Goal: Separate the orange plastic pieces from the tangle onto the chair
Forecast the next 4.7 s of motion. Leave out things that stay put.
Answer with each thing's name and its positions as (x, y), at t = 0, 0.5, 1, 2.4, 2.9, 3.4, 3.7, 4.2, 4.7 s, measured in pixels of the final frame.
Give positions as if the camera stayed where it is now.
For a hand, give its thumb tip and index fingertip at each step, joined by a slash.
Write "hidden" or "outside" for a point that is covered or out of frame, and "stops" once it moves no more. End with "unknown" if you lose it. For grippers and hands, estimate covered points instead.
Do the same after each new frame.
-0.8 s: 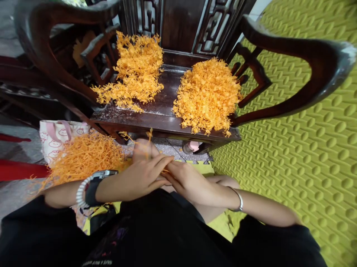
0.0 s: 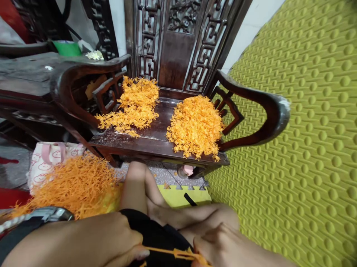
orange plastic branched stem: (159, 251) (160, 214) (162, 205) outside (157, 216) (159, 184) (173, 199) (191, 213) (207, 234)
small bunch of orange plastic florets: hidden hidden hidden hidden hidden (191, 185) (206, 206) (235, 207) (251, 232)

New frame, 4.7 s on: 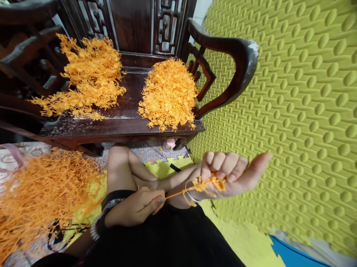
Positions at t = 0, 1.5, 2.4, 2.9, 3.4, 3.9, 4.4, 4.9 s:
orange plastic branched stem: (176, 194) (129, 149) (111, 209) (151, 189) (149, 201) (110, 172) (104, 161) hidden
small bunch of orange plastic florets: hidden (123, 129) hidden hidden hidden (246, 115) hidden hidden
left hand: (163, 196)/(155, 213) (125, 151)/(124, 167) (139, 162)/(133, 178) (145, 186)/(134, 205) (141, 199)/(128, 217) (104, 173)/(96, 189) (104, 166)/(99, 184) (6, 185)/(16, 186)
right hand: (268, 150)/(232, 181) (178, 74)/(178, 79) (169, 118)/(166, 142) (288, 143)/(222, 164) (312, 207)/(235, 182) (305, 76)/(254, 112) (174, 77)/(175, 76) (185, 80)/(176, 75)

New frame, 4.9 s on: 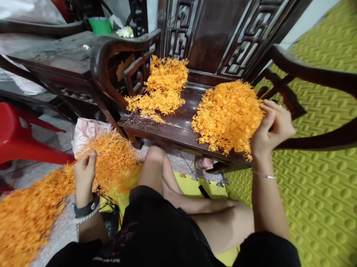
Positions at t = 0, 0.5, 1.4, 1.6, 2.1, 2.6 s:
orange plastic sprig with florets: hidden hidden hidden hidden (155, 122) (153, 135)
left hand: (95, 152)/(97, 155) (124, 155)/(117, 150) (106, 169)/(98, 165) (130, 144)/(125, 135) (156, 125)/(155, 121) (152, 145)/(154, 142)
right hand: (272, 115)/(259, 107) (177, 183)/(179, 178) (179, 176)/(181, 171) (178, 177)/(180, 172) (171, 171)/(172, 166) (156, 116)/(160, 100)

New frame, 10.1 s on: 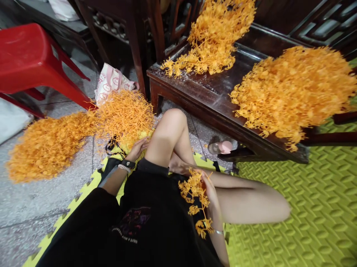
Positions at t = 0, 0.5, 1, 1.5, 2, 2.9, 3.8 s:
orange plastic sprig with florets: (196, 199) (195, 188) (202, 173) (206, 164) (219, 155) (219, 168) (207, 164)
left hand: (150, 137)/(151, 135) (157, 120)/(158, 119) (142, 100)/(139, 96) (177, 110)/(176, 108) (213, 124)/(214, 127) (162, 125)/(160, 122) (152, 127)/(150, 122)
right hand: (200, 171)/(195, 170) (204, 164)/(197, 164) (214, 157)/(210, 153) (211, 136)/(208, 134) (207, 147)/(211, 132) (224, 147)/(219, 155) (208, 143)/(204, 150)

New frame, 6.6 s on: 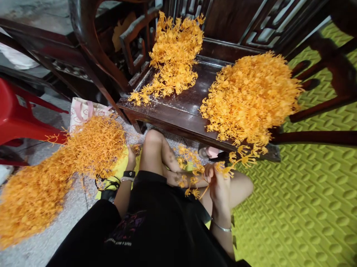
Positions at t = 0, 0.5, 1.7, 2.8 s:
orange plastic sprig with florets: (209, 169) (202, 166) (205, 174) (215, 167)
left hand: (141, 143)/(141, 142) (142, 140)/(143, 138) (223, 121)/(223, 111) (219, 196)/(221, 158)
right hand: (215, 165)/(211, 178) (209, 161)/(205, 173) (211, 172)/(203, 175) (219, 167)/(217, 165)

